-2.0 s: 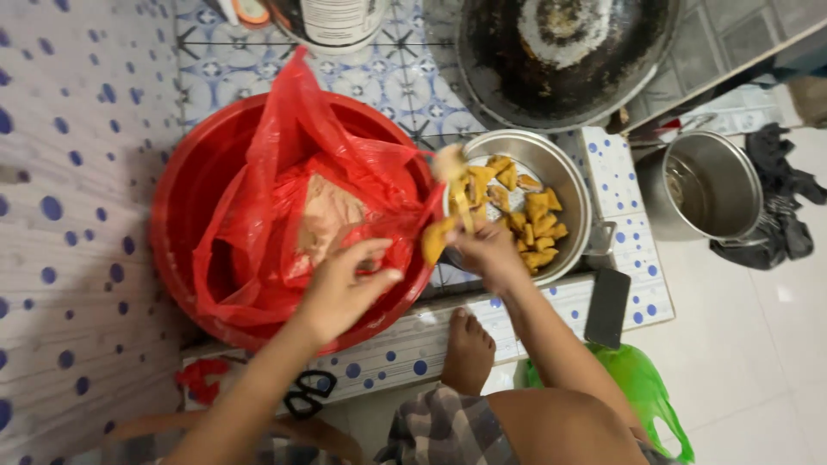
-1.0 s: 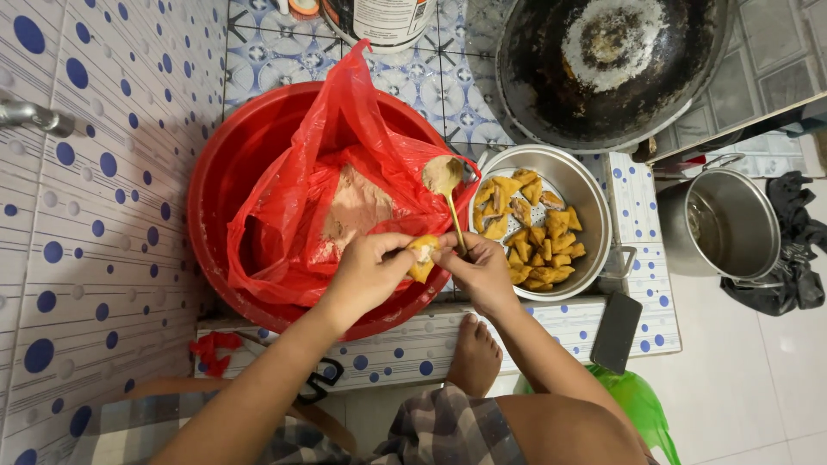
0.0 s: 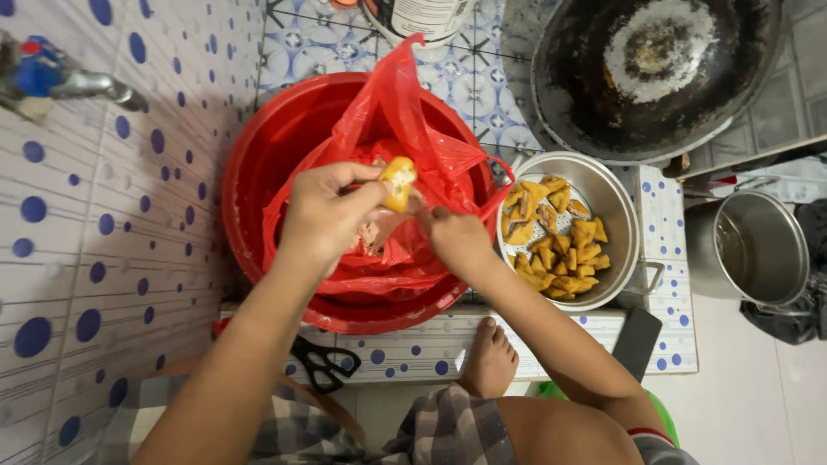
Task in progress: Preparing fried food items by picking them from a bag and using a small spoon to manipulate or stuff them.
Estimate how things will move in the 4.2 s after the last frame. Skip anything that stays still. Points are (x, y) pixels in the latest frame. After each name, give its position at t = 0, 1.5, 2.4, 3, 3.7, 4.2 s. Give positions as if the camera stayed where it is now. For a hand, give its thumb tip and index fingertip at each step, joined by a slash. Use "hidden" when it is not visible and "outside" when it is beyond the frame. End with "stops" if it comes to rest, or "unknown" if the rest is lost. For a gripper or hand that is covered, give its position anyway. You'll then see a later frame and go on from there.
small gold spoon: (413, 207) (438, 181) (429, 200) (477, 185) (447, 233) (478, 198)
fried tofu triangle: (397, 183) (358, 160) (385, 181) (360, 148) (415, 199) (424, 216)
left hand: (388, 190)/(383, 167) (354, 162)/(350, 148) (373, 185)/(376, 178) (348, 157)/(342, 147) (408, 205)/(407, 180) (413, 212)/(420, 196)
right hand: (434, 225)/(423, 221) (473, 205)/(462, 195) (471, 235)/(454, 219) (497, 234)/(490, 212) (487, 260)/(474, 244) (519, 231)/(498, 217)

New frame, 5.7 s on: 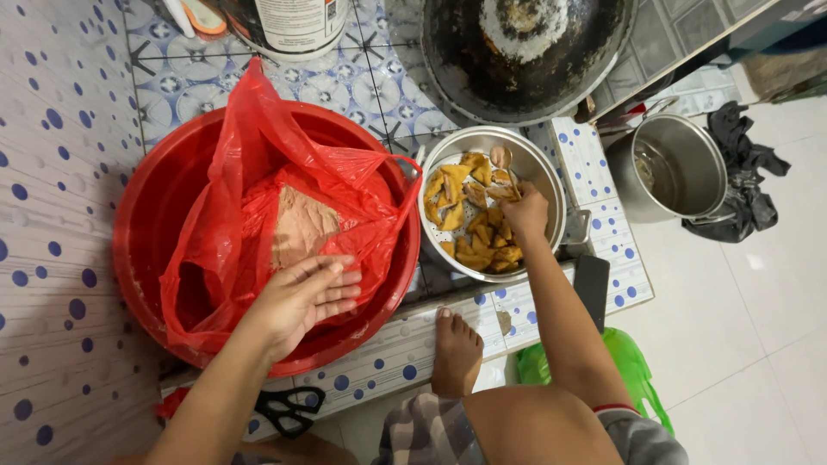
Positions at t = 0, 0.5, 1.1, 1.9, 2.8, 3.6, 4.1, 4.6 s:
small gold spoon: (509, 174) (498, 184) (542, 190) (384, 212) (365, 226) (373, 226) (368, 249) (366, 254)
fried tofu triangle: hidden hidden (525, 216) (371, 266) (367, 279) (362, 277) (335, 258) (330, 255)
left hand: (340, 265)/(350, 259) (347, 264)/(357, 256) (345, 265)/(355, 255) (378, 290)/(368, 251) (366, 284)/(366, 261) (353, 273)/(354, 260) (325, 253)/(326, 242) (312, 253)/(318, 246)
right hand: (502, 203)/(515, 188) (493, 206)/(503, 198) (514, 214)/(525, 203) (378, 283)/(384, 246) (379, 274)/(369, 262) (387, 265)/(377, 255) (399, 274)/(383, 253) (397, 275)/(381, 256)

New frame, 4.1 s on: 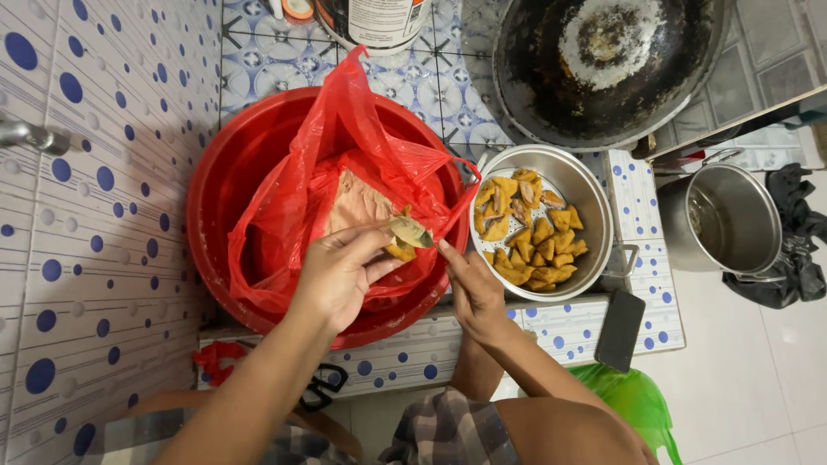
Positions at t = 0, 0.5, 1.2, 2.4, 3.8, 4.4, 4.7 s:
small gold spoon: (426, 240) (421, 245) (439, 203) hidden (386, 206) (409, 206) (429, 198)
fried tofu triangle: (401, 242) (397, 238) (338, 182) (342, 183) (340, 192) (317, 176) (323, 174)
left hand: (394, 235)/(394, 225) (383, 232)/(387, 227) (320, 187)/(323, 178) (321, 180)/(318, 165) (318, 193)/(323, 190) (295, 170)/(303, 165) (299, 174)/(299, 164)
right hand: (452, 269)/(442, 246) (446, 270)/(437, 249) (466, 244)/(452, 221) (397, 236)/(395, 236) (434, 238)/(413, 225) (465, 239)/(440, 224) (466, 242)/(454, 218)

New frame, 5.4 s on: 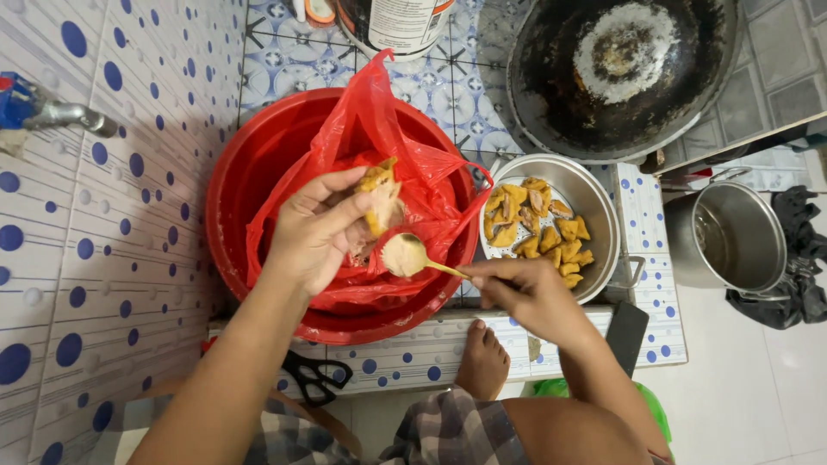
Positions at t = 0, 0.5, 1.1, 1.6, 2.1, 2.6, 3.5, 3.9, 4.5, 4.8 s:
small gold spoon: (428, 264) (449, 231) (436, 233) (569, 183) (589, 200) (576, 219) (525, 219) (501, 213) (467, 223) (466, 219)
fried tofu triangle: (380, 196) (402, 239) (434, 277) (558, 215) (573, 213) (556, 216) stops
fried tofu triangle: hidden hidden hidden hidden hidden hidden (487, 253) (459, 258) (451, 278) (453, 272)
left hand: (364, 199)/(362, 170) (395, 237)/(400, 209) (427, 259)/(434, 263) (400, 248)/(406, 243) (411, 248)/(416, 243) (414, 247)/(420, 242) (451, 283)/(445, 252) (461, 278)/(458, 240) (448, 281)/(459, 264) (449, 267)/(453, 254)
right hand: (475, 284)/(459, 273) (489, 260)/(477, 249) (437, 293)/(441, 253) (552, 221)/(567, 212) (571, 212)/(583, 220) (570, 242)/(572, 243) (494, 263)/(519, 257) (478, 272)/(493, 257) (457, 275)/(462, 268) (457, 271)/(461, 262)

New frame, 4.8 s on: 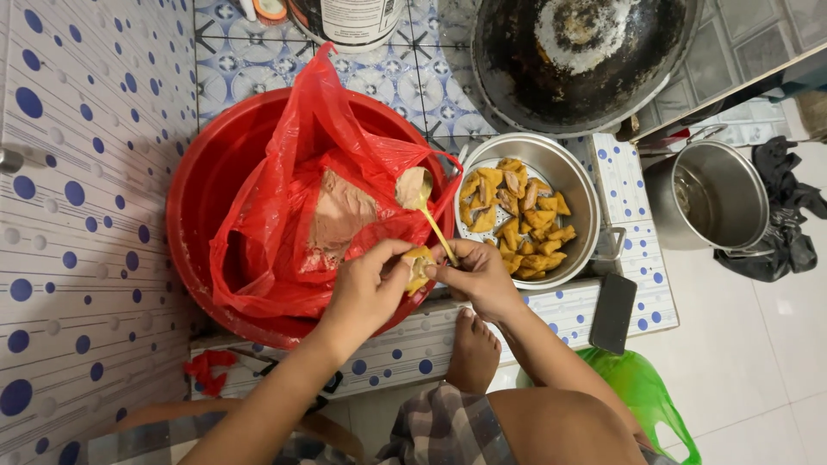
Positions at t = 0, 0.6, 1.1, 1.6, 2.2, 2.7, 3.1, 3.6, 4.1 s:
small gold spoon: (426, 213) (434, 222) (412, 245) (415, 251) (435, 218) (407, 275) (373, 207) stops
fried tofu triangle: (417, 269) (396, 249) (390, 245) (382, 242) (350, 205) (342, 200) (327, 194) (324, 191) (299, 182)
left hand: (411, 265)/(415, 251) (389, 251)/(389, 244) (379, 243)/(378, 242) (362, 240)/(361, 237) (334, 209)/(327, 200) (325, 206)/(317, 198) (312, 200)/(302, 194) (309, 195)/(300, 189) (284, 185)/(277, 182)
right hand: (423, 268)/(427, 257) (451, 255)/(437, 247) (439, 271)/(430, 250) (440, 275)/(429, 253) (462, 254)/(450, 230) (451, 286)/(432, 278) (393, 220)/(386, 216) (378, 236)/(381, 240) (405, 220)/(393, 214)

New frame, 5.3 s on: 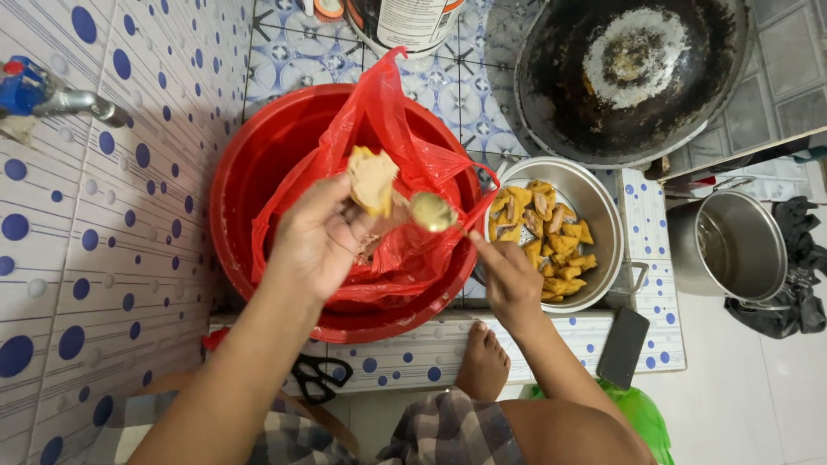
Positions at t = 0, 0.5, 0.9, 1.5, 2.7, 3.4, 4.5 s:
small gold spoon: (451, 223) (443, 228) (468, 204) (449, 253) (553, 223) (550, 225) (541, 230)
fried tofu triangle: (371, 180) (405, 212) (410, 240) (399, 210) (538, 231) (533, 245) (525, 241)
left hand: (347, 177)/(347, 181) (394, 204)/(391, 191) (406, 233)/(408, 218) (392, 209)/(389, 190) (416, 245)/(421, 248) (419, 250)/(423, 247) (421, 248)/(426, 243)
right hand: (485, 253)/(474, 239) (479, 258)/(467, 242) (499, 242)/(489, 223) (490, 279)/(474, 266) (541, 245)/(551, 242) (530, 259)/(559, 232) (529, 252)/(557, 228)

